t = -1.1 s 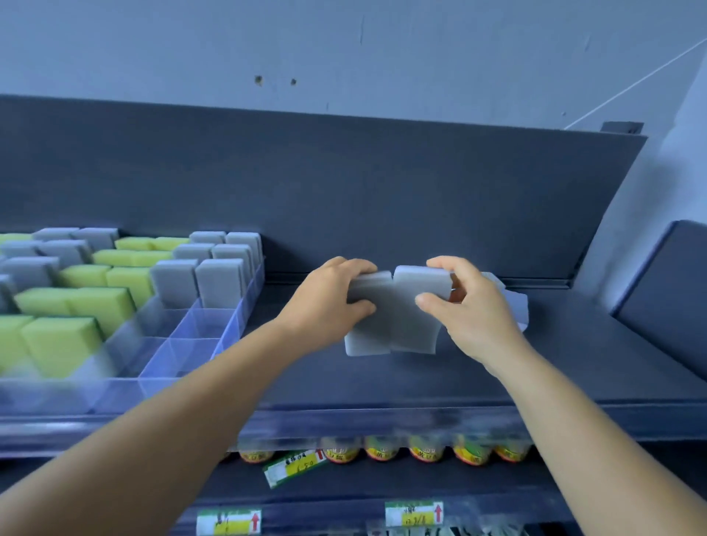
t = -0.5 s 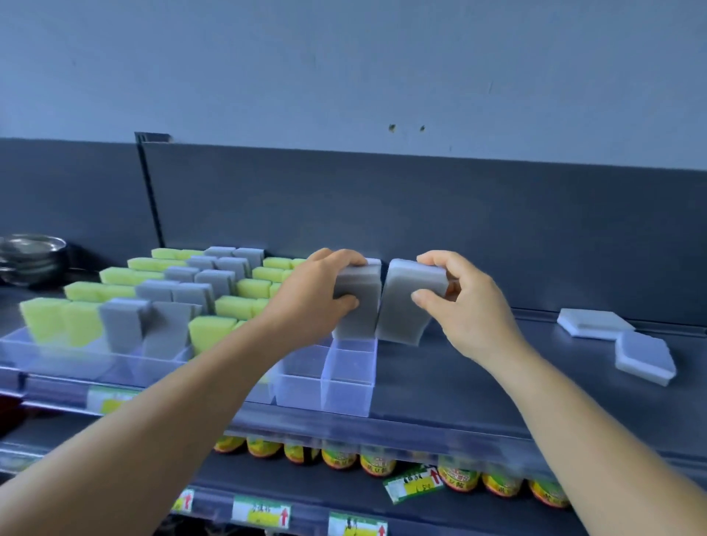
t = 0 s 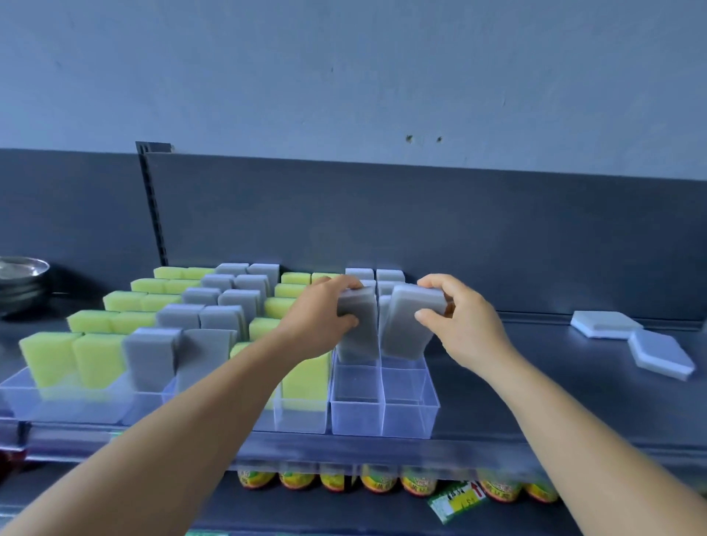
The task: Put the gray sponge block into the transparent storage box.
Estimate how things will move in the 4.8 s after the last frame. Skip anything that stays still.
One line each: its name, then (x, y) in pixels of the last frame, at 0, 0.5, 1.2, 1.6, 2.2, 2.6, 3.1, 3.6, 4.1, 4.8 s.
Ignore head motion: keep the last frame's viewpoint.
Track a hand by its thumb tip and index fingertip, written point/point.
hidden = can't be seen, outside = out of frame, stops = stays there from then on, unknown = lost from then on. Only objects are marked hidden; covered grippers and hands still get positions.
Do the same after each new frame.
gray sponge block: (358, 326) (363, 333) (374, 343) (361, 331) stops
gray sponge block: (410, 322) (400, 330) (402, 341) (399, 332) stops
gray sponge block: (605, 324) (605, 324) (605, 324) (605, 324) (605, 324) (605, 324) (609, 324) (611, 339) (628, 338) (579, 350)
gray sponge block: (661, 354) (661, 354) (661, 354) (661, 354) (661, 354) (661, 354) (642, 340) (666, 352) (680, 350) (646, 357)
left hand: (351, 314)/(361, 283) (354, 323)/(362, 296) (377, 332)/(372, 308) (477, 361)/(467, 331) (643, 377)/(624, 339) (648, 357)/(634, 319) (613, 330)/(603, 317) (614, 327)/(603, 323) (651, 345)/(615, 296) (586, 333)/(575, 300)
right hand: (423, 309)/(417, 283) (407, 313)/(403, 294) (412, 332)/(418, 297) (504, 366)/(514, 324) (689, 382)/(681, 347) (696, 365)/(696, 353) (623, 341)/(650, 335) (686, 337)/(684, 316) outside/(687, 313) (639, 338)/(630, 311)

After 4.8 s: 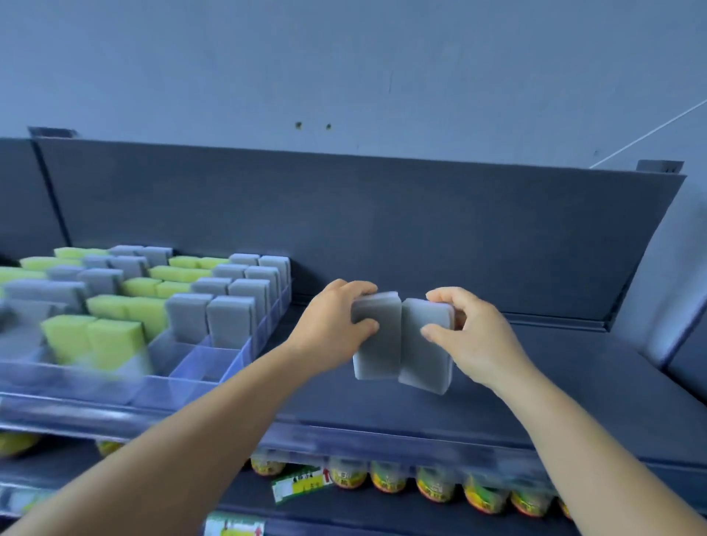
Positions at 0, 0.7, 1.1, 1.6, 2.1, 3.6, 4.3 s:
gray sponge block: (378, 336) (115, 309) (112, 334) (127, 347) (120, 349) outside outside
gray sponge block: (426, 345) (188, 312) (184, 331) (183, 345) (189, 352) (122, 349) (122, 349)
left hand: (375, 318)/(378, 286) (141, 288)/(157, 264) (141, 317)/(159, 293) (158, 334)/(174, 311) (155, 335)/(176, 309) (28, 346)/(41, 301) outside/(11, 286)
right hand: (425, 326)/(426, 298) (217, 294)/(212, 271) (208, 310)/(206, 285) (202, 322)/(201, 305) (202, 333)/(209, 309) outside/(12, 307) outside/(18, 310)

